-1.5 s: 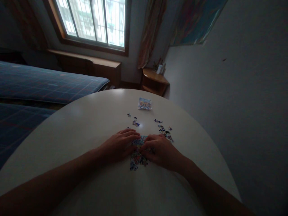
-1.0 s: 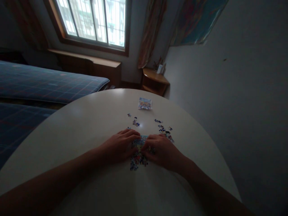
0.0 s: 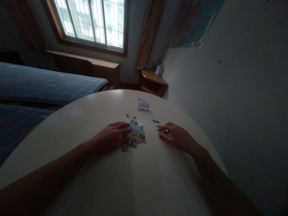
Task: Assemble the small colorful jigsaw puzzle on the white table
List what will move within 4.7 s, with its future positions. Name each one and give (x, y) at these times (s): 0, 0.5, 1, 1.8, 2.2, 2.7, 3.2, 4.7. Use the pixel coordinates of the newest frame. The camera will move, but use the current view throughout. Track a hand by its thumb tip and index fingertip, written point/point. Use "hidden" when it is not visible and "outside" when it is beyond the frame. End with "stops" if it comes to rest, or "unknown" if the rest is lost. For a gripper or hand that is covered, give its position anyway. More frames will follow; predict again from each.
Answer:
dark corner puzzle piece: hidden hidden hidden hidden hidden (124, 173) (126, 168) (136, 165)
dark blue edge puzzle piece: (136, 123) (136, 123) (136, 123) (138, 120) (154, 131) (151, 139) (142, 149) (138, 154)
left hand: (128, 138)/(133, 130) (121, 127)/(123, 125) (117, 121)/(121, 120) (117, 122)/(121, 117) (113, 150)/(113, 155) (118, 167)/(125, 164) (122, 164)/(128, 166) (131, 164)/(137, 151)
right hand: (160, 134)/(159, 131) (150, 135)/(146, 126) (156, 126)/(150, 123) (140, 129)/(140, 118) (157, 136)/(154, 132) (155, 143)/(150, 139) (143, 151)/(146, 149) (140, 157)/(137, 155)

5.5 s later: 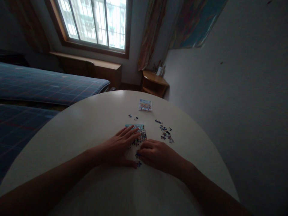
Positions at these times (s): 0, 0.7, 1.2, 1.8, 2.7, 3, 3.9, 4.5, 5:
dark corner puzzle piece: (139, 164) (138, 163) (138, 162) (139, 165) (139, 163) (138, 163) (138, 164) (138, 165) (132, 164)
left hand: (136, 168)/(142, 135) (136, 167)/(140, 134) (136, 166)/(141, 134) (135, 166)/(141, 135) (136, 162)/(141, 134) (137, 161)/(141, 134) (137, 161)/(141, 134) (137, 162)/(141, 135) (113, 146)/(112, 141)
right hand: (140, 156)/(139, 157) (140, 154)/(139, 155) (139, 156)/(138, 155) (142, 161)/(138, 155) (144, 163)/(145, 156) (146, 163)/(143, 155) (140, 166)/(139, 161) (141, 162)/(142, 165) (135, 166)/(132, 164)

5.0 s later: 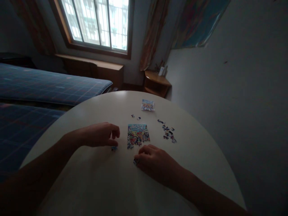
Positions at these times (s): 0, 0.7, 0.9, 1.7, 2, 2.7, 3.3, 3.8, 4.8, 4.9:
light blue puzzle piece: (114, 148) (114, 150) (118, 143) (125, 123) hidden hidden (125, 123) stops
dark corner puzzle piece: (135, 163) (131, 166) (131, 166) (131, 166) (131, 166) (132, 166) (131, 156) (131, 154) stops
dark blue edge puzzle piece: hidden (130, 160) (131, 161) (131, 161) (131, 161) (131, 161) (131, 151) stops
left hand: (117, 144)/(116, 140) (111, 151)/(114, 149) (118, 141)/(118, 142) (124, 122)/(124, 122) (124, 124)/(125, 124) (127, 147)/(132, 125) (126, 144)/(132, 132) (127, 144)/(132, 132) (128, 148)/(132, 132) (128, 148)/(133, 132)
right hand: (138, 165)/(135, 162) (134, 166)/(128, 167) (145, 151)/(143, 152) (165, 136)/(165, 132) (165, 137)/(165, 131) (130, 175)/(131, 159) (130, 160)/(132, 151) (130, 158)/(132, 150) (128, 169)/(128, 155) (128, 173)/(128, 155)

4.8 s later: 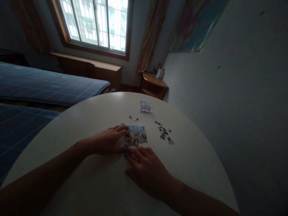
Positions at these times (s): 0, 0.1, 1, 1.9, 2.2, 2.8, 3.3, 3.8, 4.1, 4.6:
partly assembled colorful jigsaw puzzle: (135, 136) (135, 136) (140, 134) (141, 134) (140, 135) stops
dark corner puzzle piece: (126, 156) (127, 156) (133, 153) (134, 153) (133, 155) (129, 157) stops
dark blue edge puzzle piece: (127, 152) (127, 151) (133, 149) hidden hidden (128, 153) stops
left hand: (126, 150)/(130, 134) (125, 149)/(130, 133) (132, 145)/(136, 130) (134, 148)/(141, 134) (134, 148)/(140, 136) (133, 144)/(136, 135) stops
right hand: (126, 171)/(126, 156) (125, 175)/(126, 156) (167, 143)/(166, 141) (159, 127)/(161, 119) (154, 136)/(151, 126) (168, 129)/(166, 128) (168, 132)/(165, 131) (166, 137)/(165, 135) (167, 140)/(163, 136) (170, 140)/(167, 138)

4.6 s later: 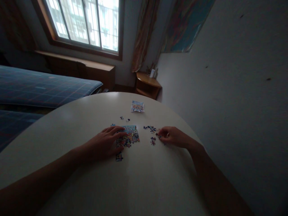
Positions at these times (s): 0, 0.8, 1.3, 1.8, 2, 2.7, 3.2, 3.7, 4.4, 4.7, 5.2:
multicolored puzzle piece: (158, 135) (143, 150) (143, 150) (143, 150) (142, 148) (142, 144) stops
dark purple puzzle piece: hidden hidden hidden (152, 137) (153, 139) (151, 154) (143, 155) (144, 157) stops
pink and blue puzzle piece: (153, 143) (153, 143) (153, 143) (153, 143) (153, 143) (153, 144) (152, 144) (149, 146) (149, 146) (146, 149) (144, 153)
left hand: (122, 147)/(128, 135) (122, 147)/(128, 136) (122, 147)/(128, 135) (130, 160)/(141, 148) (134, 172)/(146, 155) (134, 168)/(144, 157) (133, 178)/(145, 165) (131, 180)/(145, 166) (131, 180)/(145, 167) (132, 180)/(146, 169) (133, 181)/(146, 169)
right hand: (161, 139)/(158, 137) (151, 140)/(150, 141) (156, 140)/(156, 141) (155, 138)/(153, 138) (155, 140)/(155, 141) (155, 156)/(151, 156) (154, 146)/(150, 143) (153, 148)/(148, 148) (149, 144)/(152, 145) (147, 151)/(146, 148) (148, 154)/(144, 151)

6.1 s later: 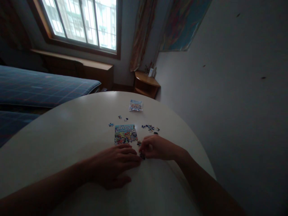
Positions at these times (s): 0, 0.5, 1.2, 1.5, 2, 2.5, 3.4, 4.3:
pale multicolored puzzle piece: hidden (162, 141) (152, 143) (151, 146) (149, 148) (144, 147) (140, 150) (140, 150)
right hand: (145, 156)/(139, 155) (163, 141)/(161, 141) (155, 145)/(152, 142) (155, 145)/(153, 145) (153, 149)/(152, 147) (149, 148)/(146, 147) (145, 150)/(142, 151) (146, 145)/(141, 143)

